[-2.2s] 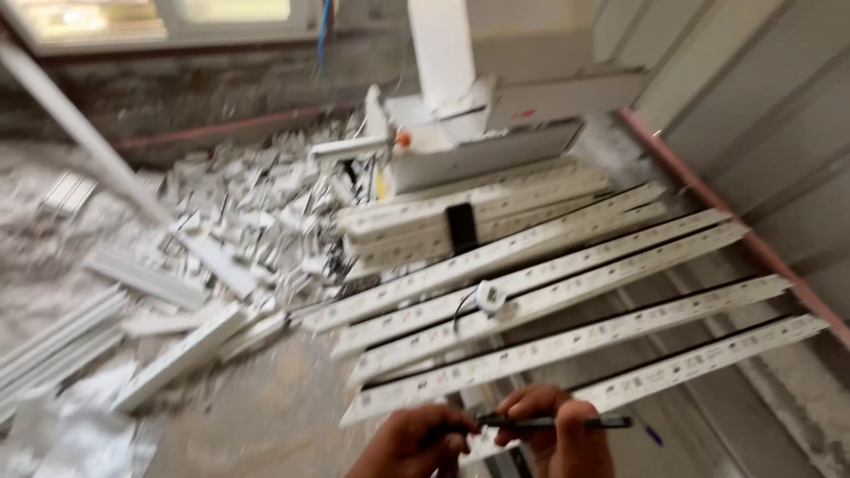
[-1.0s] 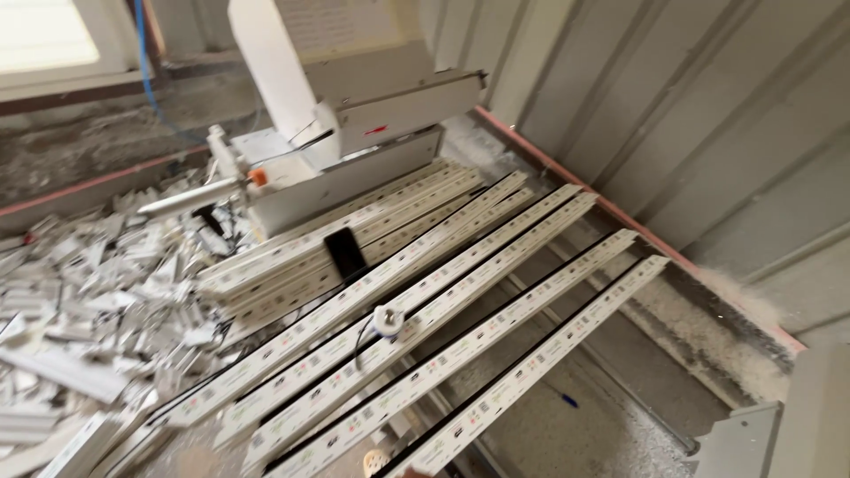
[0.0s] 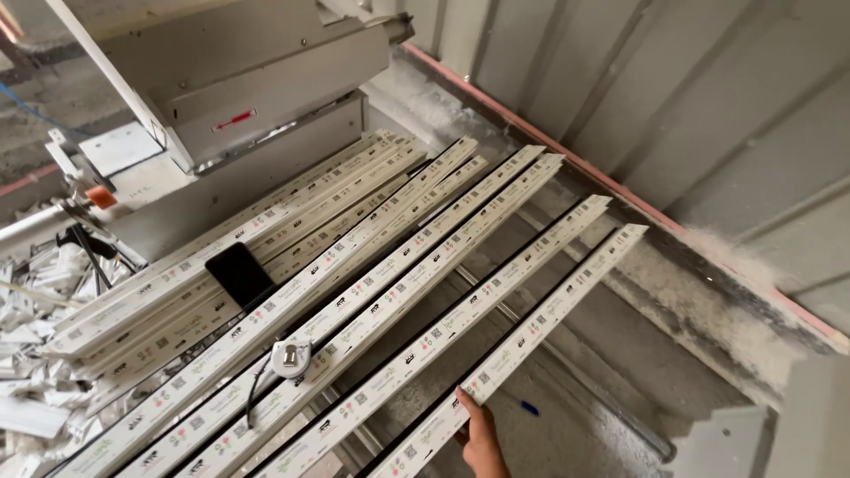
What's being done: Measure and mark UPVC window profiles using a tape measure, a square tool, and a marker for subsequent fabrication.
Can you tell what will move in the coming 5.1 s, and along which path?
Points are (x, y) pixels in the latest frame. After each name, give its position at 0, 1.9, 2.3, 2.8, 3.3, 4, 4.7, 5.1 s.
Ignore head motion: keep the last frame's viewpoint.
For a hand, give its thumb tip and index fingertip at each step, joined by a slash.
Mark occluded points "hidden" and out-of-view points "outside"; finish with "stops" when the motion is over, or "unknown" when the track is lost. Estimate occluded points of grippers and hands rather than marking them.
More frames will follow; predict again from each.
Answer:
black marker pen: hidden hidden hidden (307, 436) outside outside outside outside
white mitred UPVC profile: (432, 343) (432, 343) (440, 343) (435, 354) (406, 375) (384, 392) (384, 392) (365, 446)
white mitred UPVC profile: hidden hidden hidden (465, 356) (419, 401) outside stops
white mitred UPVC profile: (491, 374) outside stops
left hand: outside/(454, 464) outside (293, 448)/(288, 462) (310, 450)/(296, 457) outside outside outside outside
right hand: (457, 390)/(455, 393) (442, 380)/(470, 376) (416, 348)/(421, 356) (420, 373)/(438, 351) (417, 383)/(441, 342) outside outside outside

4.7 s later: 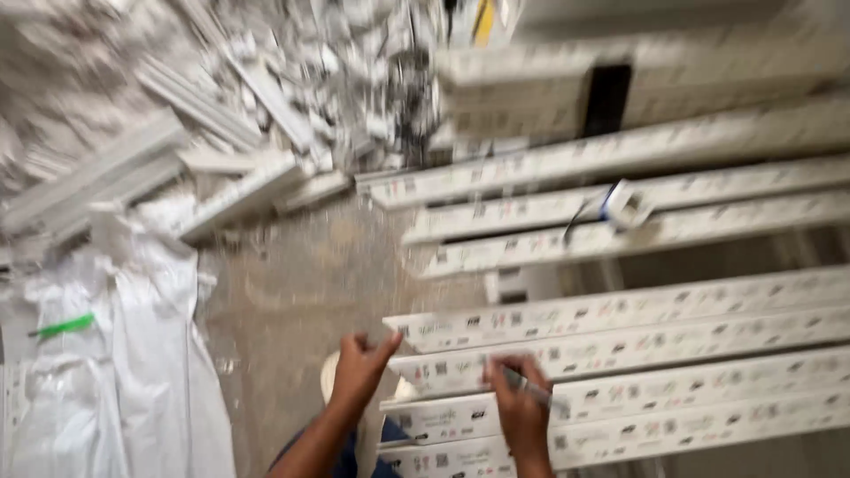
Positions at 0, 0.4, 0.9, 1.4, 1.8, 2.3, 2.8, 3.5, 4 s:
black marker pen: (534, 390) (516, 381) (508, 390) (505, 395) (517, 396) (513, 400) (481, 417) (485, 423) (491, 426)
white mitred UPVC profile: (618, 308) (579, 334) (567, 338) (551, 333) (544, 328) (540, 323) (530, 310) stops
white mitred UPVC profile: (622, 349) (622, 349) (622, 349) (622, 349) (622, 349) (622, 349) (554, 385) (547, 377) (538, 369)
left hand: (394, 346)/(364, 346) (418, 346)/(420, 359) (417, 346)/(420, 346) (413, 344)/(416, 346) (411, 345)/(411, 348) (409, 345)/(410, 349) (421, 390)/(414, 392) (418, 389)/(409, 393) (411, 388)/(407, 384)
right hand: (489, 375)/(491, 372) (481, 355)/(487, 356) (478, 362)/(484, 362) (473, 366)/(480, 368) (486, 368)/(492, 368) (485, 371)/(492, 372) (468, 399)/(476, 399) (472, 407)/(479, 407) (475, 408)/(482, 403)

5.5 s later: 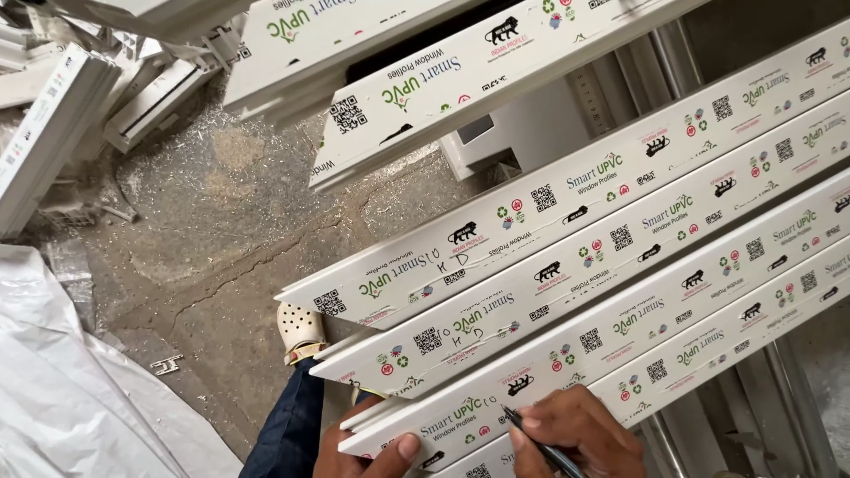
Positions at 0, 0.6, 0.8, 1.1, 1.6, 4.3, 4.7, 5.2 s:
black marker pen: (547, 449) (566, 443) (561, 438) (584, 455) (521, 455) outside outside outside
white mitred UPVC profile: (611, 323) (611, 315) (606, 311) (605, 293) (635, 266) stops
white mitred UPVC profile: (651, 372) (651, 372) (651, 372) (651, 372) (609, 329) outside stops
left hand: (409, 433)/(408, 387) (401, 431)/(397, 390) (397, 431)/(393, 383) (386, 426)/(386, 386) (414, 428)/(410, 400) (838, 106)/(760, 79) (839, 95)/(765, 61) (828, 98)/(756, 61)
right hand: (516, 420)/(526, 419) (535, 415)/(545, 414) (529, 414)/(541, 410) (544, 433)/(554, 425) (496, 433)/(505, 424) outside outside outside

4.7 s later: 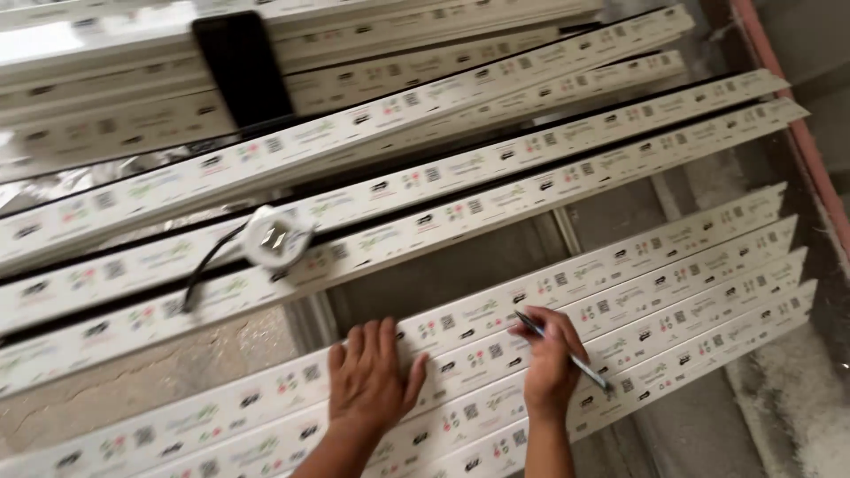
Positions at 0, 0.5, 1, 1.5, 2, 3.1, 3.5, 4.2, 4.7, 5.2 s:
black marker pen: (564, 352) (543, 336) (558, 343) (567, 352) (577, 359) (560, 398) (554, 398) (561, 404) (567, 405) (555, 405)
right hand: (558, 324)/(534, 310) (512, 308)/(515, 313) (520, 316)/(526, 317) (527, 320)/(531, 325) (533, 332)/(538, 339) (523, 363)/(533, 365) (521, 363)/(529, 365) (525, 368)/(538, 373) (530, 367)/(540, 371) (525, 362)/(531, 365)

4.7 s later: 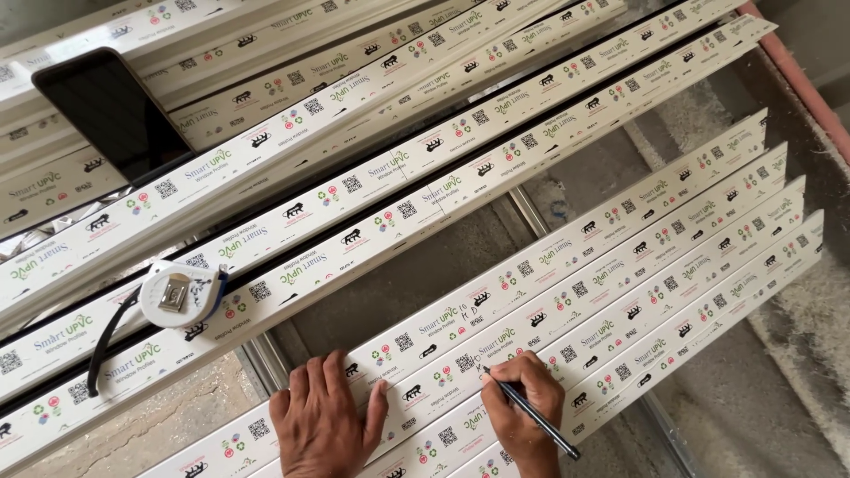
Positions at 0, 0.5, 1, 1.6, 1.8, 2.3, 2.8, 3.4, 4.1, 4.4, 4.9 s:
black marker pen: (531, 412) (520, 412) (470, 430) (412, 378) (406, 404) (413, 381) (580, 391) (542, 397) (560, 407) (561, 403) (555, 402)
right hand: (488, 375)/(499, 379) (484, 369)/(491, 372) (467, 372)/(472, 361) (438, 369)/(498, 347) (418, 384)/(492, 357) (440, 372)/(494, 351) (531, 362)/(517, 360) (496, 370)/(503, 369) (515, 372)/(524, 372) (510, 373)/(520, 370) (510, 367)/(518, 364)

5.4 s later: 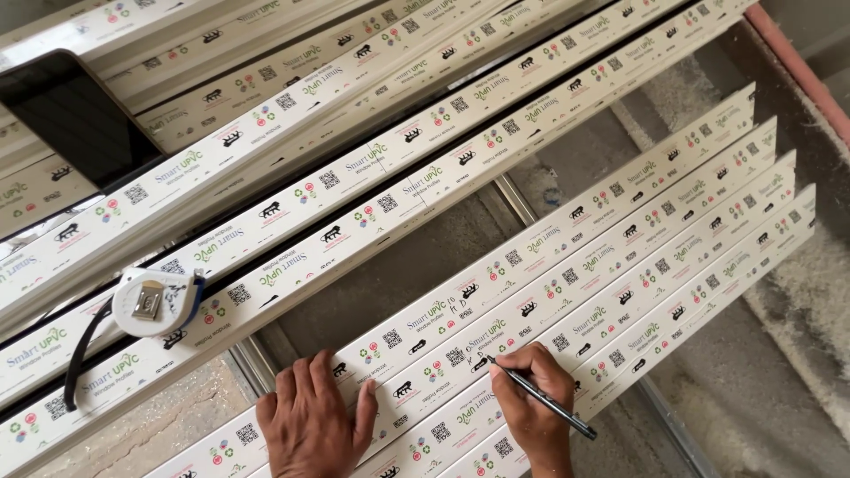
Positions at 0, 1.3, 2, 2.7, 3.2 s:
black marker pen: (542, 397) (512, 394) (591, 375) (686, 284) (567, 460)
left hand: (366, 385)/(321, 350) (366, 383)/(322, 351) (359, 390)/(318, 352) (373, 400)/(328, 368) (375, 392)/(328, 360)
right hand: (494, 368)/(503, 368) (467, 368)/(477, 367) (547, 348)/(553, 343) (636, 264)/(644, 258) (517, 430)/(526, 428)

